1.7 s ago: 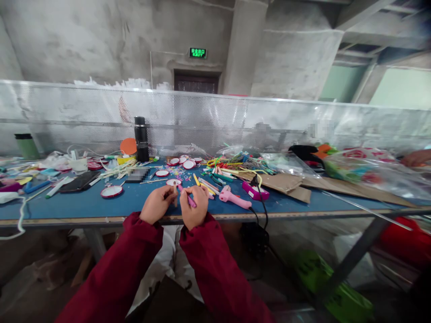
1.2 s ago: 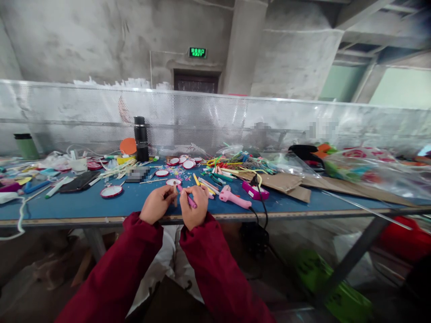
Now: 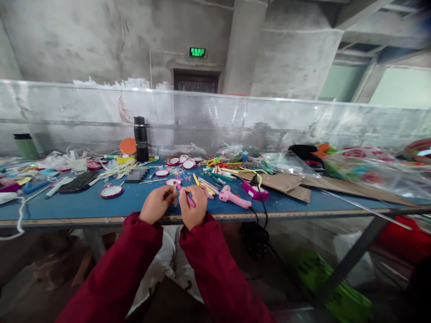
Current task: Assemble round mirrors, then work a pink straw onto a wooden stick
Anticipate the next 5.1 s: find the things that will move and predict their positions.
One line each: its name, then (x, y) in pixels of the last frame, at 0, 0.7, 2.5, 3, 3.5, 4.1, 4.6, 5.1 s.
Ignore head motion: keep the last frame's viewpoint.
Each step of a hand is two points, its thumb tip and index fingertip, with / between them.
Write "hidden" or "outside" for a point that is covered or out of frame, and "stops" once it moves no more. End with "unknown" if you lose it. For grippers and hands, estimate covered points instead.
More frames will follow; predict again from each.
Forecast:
pink pen-like tube: (186, 196) (187, 196) (195, 190) (193, 190) (194, 190) (188, 190) stops
right hand: (184, 190)/(183, 195) (184, 190)/(183, 193) (189, 184)/(188, 184) (191, 185)/(190, 190) (190, 184)/(187, 185) (186, 187)/(186, 191) stops

